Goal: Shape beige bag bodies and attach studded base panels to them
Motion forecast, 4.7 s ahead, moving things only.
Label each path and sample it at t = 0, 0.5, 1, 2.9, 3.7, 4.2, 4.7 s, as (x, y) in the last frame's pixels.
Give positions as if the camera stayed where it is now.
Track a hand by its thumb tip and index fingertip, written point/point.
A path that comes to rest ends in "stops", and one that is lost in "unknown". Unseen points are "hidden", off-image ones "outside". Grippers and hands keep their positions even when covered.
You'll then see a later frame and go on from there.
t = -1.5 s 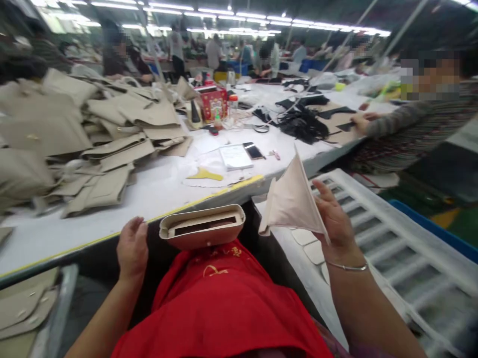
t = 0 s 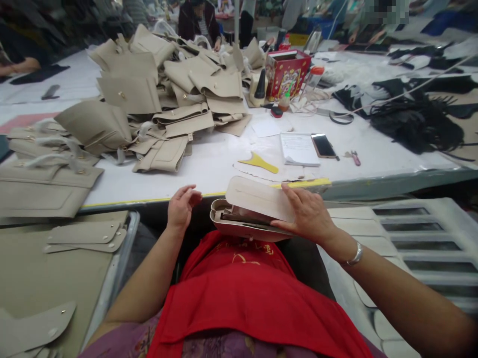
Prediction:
beige bag body with handles: (246, 228) (244, 228) (240, 229) (267, 222) (260, 229) (255, 228) (256, 230)
beige oblong base panel: (260, 199) (246, 210) (242, 216) (270, 210) (259, 218) stops
right hand: (274, 219)/(281, 184) (267, 219)/(257, 203) (259, 229)/(251, 208) unknown

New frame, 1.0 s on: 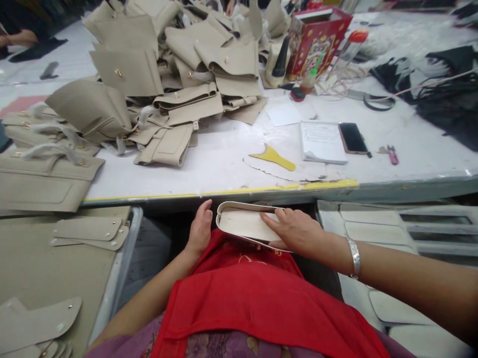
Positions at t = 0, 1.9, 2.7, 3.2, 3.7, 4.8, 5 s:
beige bag body with handles: (250, 242) (283, 237) (273, 241) (267, 239) (268, 240) stops
beige oblong base panel: (252, 224) (287, 223) (271, 226) stops
left hand: (216, 216)/(218, 202) (263, 242)/(270, 220) (222, 216)/(220, 222) (229, 218)/(222, 224) (224, 213)/(219, 221) stops

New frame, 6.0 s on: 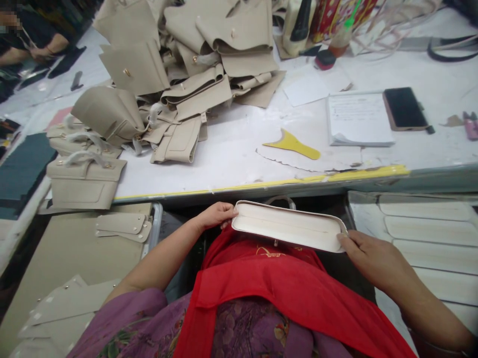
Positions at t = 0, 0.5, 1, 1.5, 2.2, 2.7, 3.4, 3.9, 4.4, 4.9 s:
beige bag body with handles: (287, 243) (279, 243) (278, 227) (278, 228) (282, 245) (280, 245) (290, 247) (286, 244) (280, 241) (275, 240)
beige oblong base panel: (288, 227) (281, 228) (277, 227) (278, 227) (284, 228) (282, 229) (292, 235) (291, 234) (282, 231) (277, 228)
left hand: (239, 213)/(230, 219) (251, 218)/(238, 225) (322, 265)/(329, 246) (319, 268)/(326, 247) (233, 209)/(228, 207) (243, 218)/(237, 210) (302, 222)/(304, 223) (296, 221)/(297, 222) (268, 216)/(281, 214) (251, 213)/(263, 213)
right hand: (339, 236)/(343, 248) (343, 237)/(343, 249) (345, 236)/(345, 250) (342, 236)/(350, 247) (332, 235)/(351, 247) (334, 236)/(349, 244) (331, 226)/(323, 225) (320, 222)/(323, 223) (292, 217)/(298, 215) (272, 214)/(277, 210)

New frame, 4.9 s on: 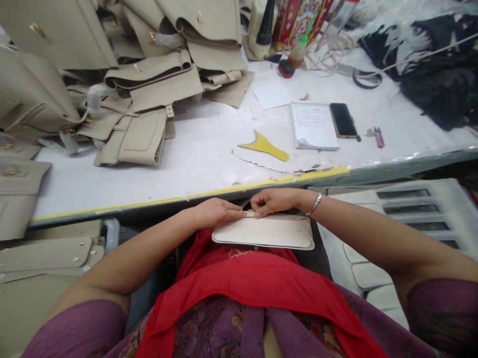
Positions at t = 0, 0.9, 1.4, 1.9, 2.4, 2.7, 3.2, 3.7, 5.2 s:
beige bag body with handles: (261, 245) (260, 242) (264, 244) (270, 252) (264, 239) (264, 236) (262, 235) (265, 241) (261, 236)
beige oblong base panel: (262, 233) (259, 231) (263, 231) (271, 237) (265, 232) (265, 230) (263, 229) (267, 229) (262, 224)
left hand: (236, 220)/(247, 217) (227, 219)/(239, 218) (223, 220)/(233, 215) (250, 245)/(254, 226) (277, 256)/(277, 252) (279, 249)/(275, 249) (275, 244)/(272, 242) (239, 242)/(233, 237) (228, 234)/(226, 236)
right hand: (257, 219)/(260, 214) (240, 215)/(247, 213) (259, 215)/(264, 214) (308, 251)/(303, 241) (305, 256)/(300, 254) (303, 249)/(301, 251) (299, 246)/(301, 254) (294, 244)/(291, 255) (281, 236)/(279, 246)

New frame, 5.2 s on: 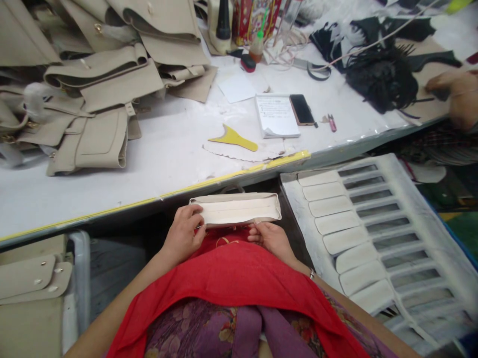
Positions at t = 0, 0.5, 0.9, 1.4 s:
left hand: (203, 224)/(202, 227) (202, 221)/(203, 225) (200, 223)/(201, 227) (197, 231)/(201, 227)
right hand: (252, 218)/(252, 227) (233, 218)/(232, 226) (212, 222)/(211, 232) (194, 245)/(197, 250)

